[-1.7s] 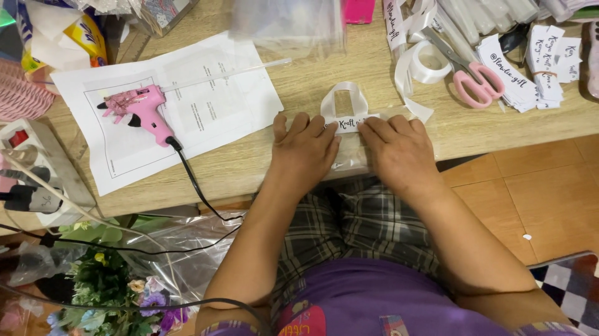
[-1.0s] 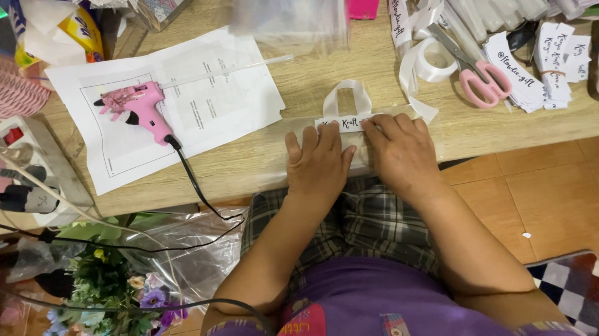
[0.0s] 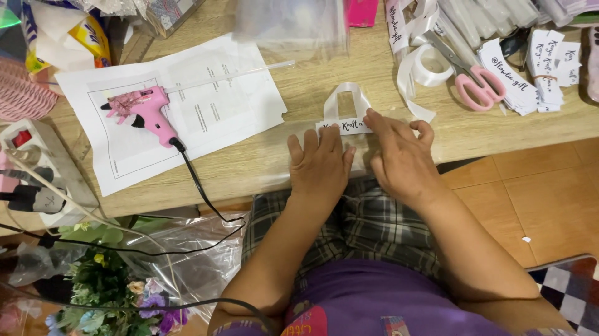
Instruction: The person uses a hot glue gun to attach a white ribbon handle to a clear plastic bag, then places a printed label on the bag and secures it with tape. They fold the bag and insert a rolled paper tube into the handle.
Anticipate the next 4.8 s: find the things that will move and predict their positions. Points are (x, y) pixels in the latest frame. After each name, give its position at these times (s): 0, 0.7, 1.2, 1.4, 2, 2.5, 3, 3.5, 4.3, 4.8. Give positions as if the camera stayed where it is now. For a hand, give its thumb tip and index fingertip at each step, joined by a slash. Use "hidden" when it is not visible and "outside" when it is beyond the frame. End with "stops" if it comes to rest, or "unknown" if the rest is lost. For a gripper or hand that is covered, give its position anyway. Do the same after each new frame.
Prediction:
clear plastic bag with white ribbon handle: (358, 147) (354, 146) (357, 148) (357, 148) (361, 145) (355, 140) (353, 139) (353, 140) (348, 137) (348, 137)
white 'Kanya Kraft n' Love' label: (350, 126) (348, 124) (348, 125) (350, 125) (356, 124) (353, 118) (352, 114) (350, 117) (337, 111) (337, 111)
left hand: (354, 149)/(331, 131) (352, 146)/(332, 128) (352, 146)/(332, 128) (351, 146)/(331, 124) (357, 147)/(331, 120) (364, 147)/(330, 124) (336, 139)/(330, 122) (334, 140)/(329, 123) (314, 140)/(308, 118) (313, 139)/(307, 119)
right hand: (380, 153)/(372, 115) (363, 160)/(367, 119) (351, 173)/(365, 125) (351, 172)/(365, 126) (368, 164)/(382, 100) (361, 164)/(377, 102) (364, 162)/(378, 99) (360, 163)/(373, 104) outside outside

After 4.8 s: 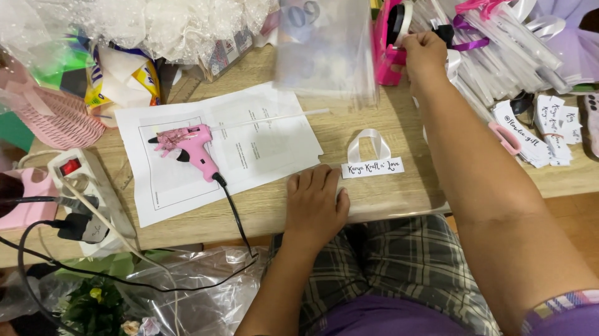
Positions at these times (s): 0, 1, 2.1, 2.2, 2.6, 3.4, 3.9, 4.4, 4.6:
left hand: (343, 191)/(338, 173) (344, 190)/(338, 169) (341, 173)/(337, 161) (336, 173)/(336, 163) (333, 174)/(334, 175) (338, 181)/(322, 151) (348, 184)/(342, 172) (349, 184)/(346, 173) (347, 182)/(348, 172)
right hand: (409, 43)/(405, 44) (400, 53)/(394, 60) (355, 156)/(345, 157) (350, 165)/(343, 168) (345, 170)/(341, 158) (355, 164)/(356, 139) (354, 163)/(354, 139) (349, 161)/(350, 141) (349, 161)/(350, 141)

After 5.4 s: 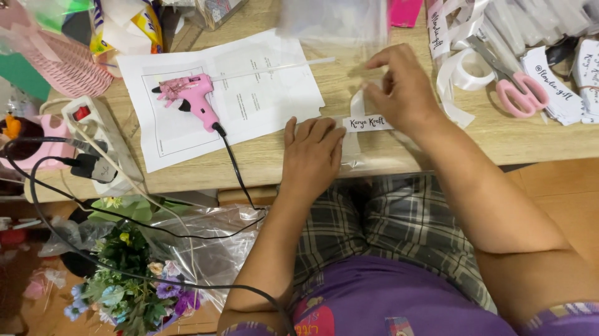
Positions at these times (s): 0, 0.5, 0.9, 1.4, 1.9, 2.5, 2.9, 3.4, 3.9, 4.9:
pink tape dispenser: (405, 12) (405, 12) (405, 12) (405, 12) (405, 12) outside outside outside outside outside
left hand: (338, 139)/(342, 132) (334, 139)/(342, 124) (391, 149)/(381, 122) (399, 156)/(379, 126) (383, 141)/(379, 114) (381, 141)/(380, 113) (378, 141)/(379, 113) (376, 143)/(380, 114) (374, 142)/(379, 114) (371, 143)/(378, 114)
right hand: (367, 89)/(365, 75) (418, 125)/(408, 125) (415, 126)/(407, 126) (429, 23)/(430, 9) outside outside outside outside/(448, 4) outside (437, 5)/(440, 8)

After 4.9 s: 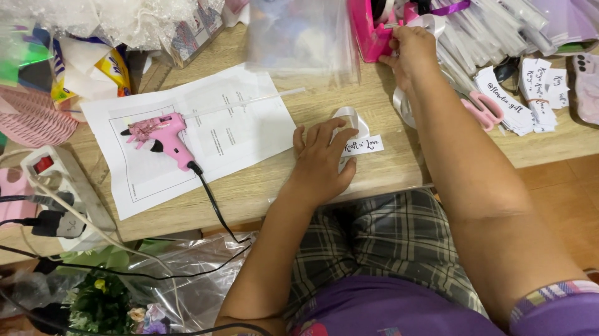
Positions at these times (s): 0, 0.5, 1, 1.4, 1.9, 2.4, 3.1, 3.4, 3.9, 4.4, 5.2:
clear plastic bag with white ribbon handle: (365, 167) (365, 167) (365, 167) (365, 167) (365, 167) (365, 167) (365, 167) (365, 167) (365, 167) (355, 183) (360, 194)
white 'Kanya Kraft n' Love' label: (358, 146) (358, 146) (358, 146) (358, 146) (358, 146) (358, 146) (358, 146) (358, 146) (358, 146) (352, 155) (353, 165)
pink tape dispenser: (373, 27) (375, 30) (368, 47) stops
left hand: (351, 162)/(355, 135) (351, 163)/(354, 136) (356, 156)/(353, 141) (348, 146)/(341, 137) (346, 151)/(338, 151) (352, 155)/(346, 139) (370, 164)/(364, 149) (370, 165)/(364, 149) (368, 165)/(362, 150) (338, 153)/(335, 152) (332, 167)/(333, 166)
right hand: (397, 31)/(400, 34) (393, 36)/(393, 31) (364, 53)/(364, 57) (383, 123)/(356, 117) (349, 163)/(372, 111) (365, 139)/(397, 92) (384, 141)/(398, 102) (382, 144)/(393, 106) (381, 146)/(392, 109) (383, 130)/(379, 142) (362, 154)/(359, 158)

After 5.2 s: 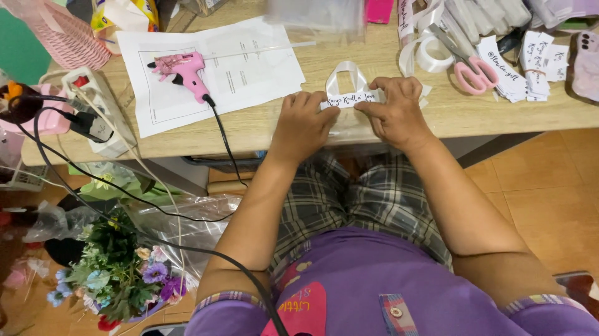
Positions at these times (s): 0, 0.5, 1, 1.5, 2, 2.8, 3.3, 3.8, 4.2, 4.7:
clear plastic bag with white ribbon handle: (352, 124) (353, 131) (353, 126) (360, 140) stops
pink tape dispenser: (379, 10) (379, 10) (379, 10) (379, 10) outside outside outside outside outside outside
left hand: (332, 114)/(334, 113) (329, 114)/(333, 111) (330, 113)/(336, 107) (327, 124)/(338, 117) (326, 120)/(334, 115) (329, 125)/(335, 116) stops
right hand: (363, 103)/(360, 108) (371, 102)/(360, 102) (371, 100)/(365, 101) (403, 48)/(410, 20) (389, 0)/outside outside outside outside/(416, 3) (405, 1)/(406, 0) (401, 2)/outside

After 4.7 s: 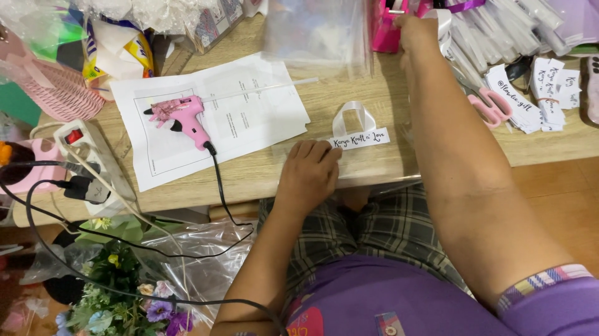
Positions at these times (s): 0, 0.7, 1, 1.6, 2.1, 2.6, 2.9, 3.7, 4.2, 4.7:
clear plastic bag with white ribbon handle: (365, 165) (365, 165) (365, 165) (365, 165) (365, 165) (365, 165) (365, 165) (365, 192) (379, 113) (367, 107)
white 'Kanya Kraft n' Love' label: (360, 139) (360, 139) (360, 139) (360, 139) (360, 139) (360, 139) (360, 139) (370, 168) (391, 42) hidden
pink tape dispenser: (388, 23) (407, 28) (404, 61) stops
left hand: (332, 159)/(338, 152) (332, 162)/(339, 155) (335, 161)/(343, 152) (334, 159)/(340, 149) (334, 161)/(343, 150) (356, 169)/(350, 154) (358, 169)/(351, 154) (320, 236)/(279, 218) (298, 137)/(263, 107) (267, 117)/(294, 83)
right hand: (396, 22)/(410, 18) (388, 33)/(402, 29) (371, 29)/(373, 39) (364, 146)/(353, 143) (359, 150)/(348, 124) (358, 149)/(355, 126) (361, 149)/(363, 133) (436, 186)/(439, 182) (482, 64)/(487, 60) (448, 49)/(451, 41)

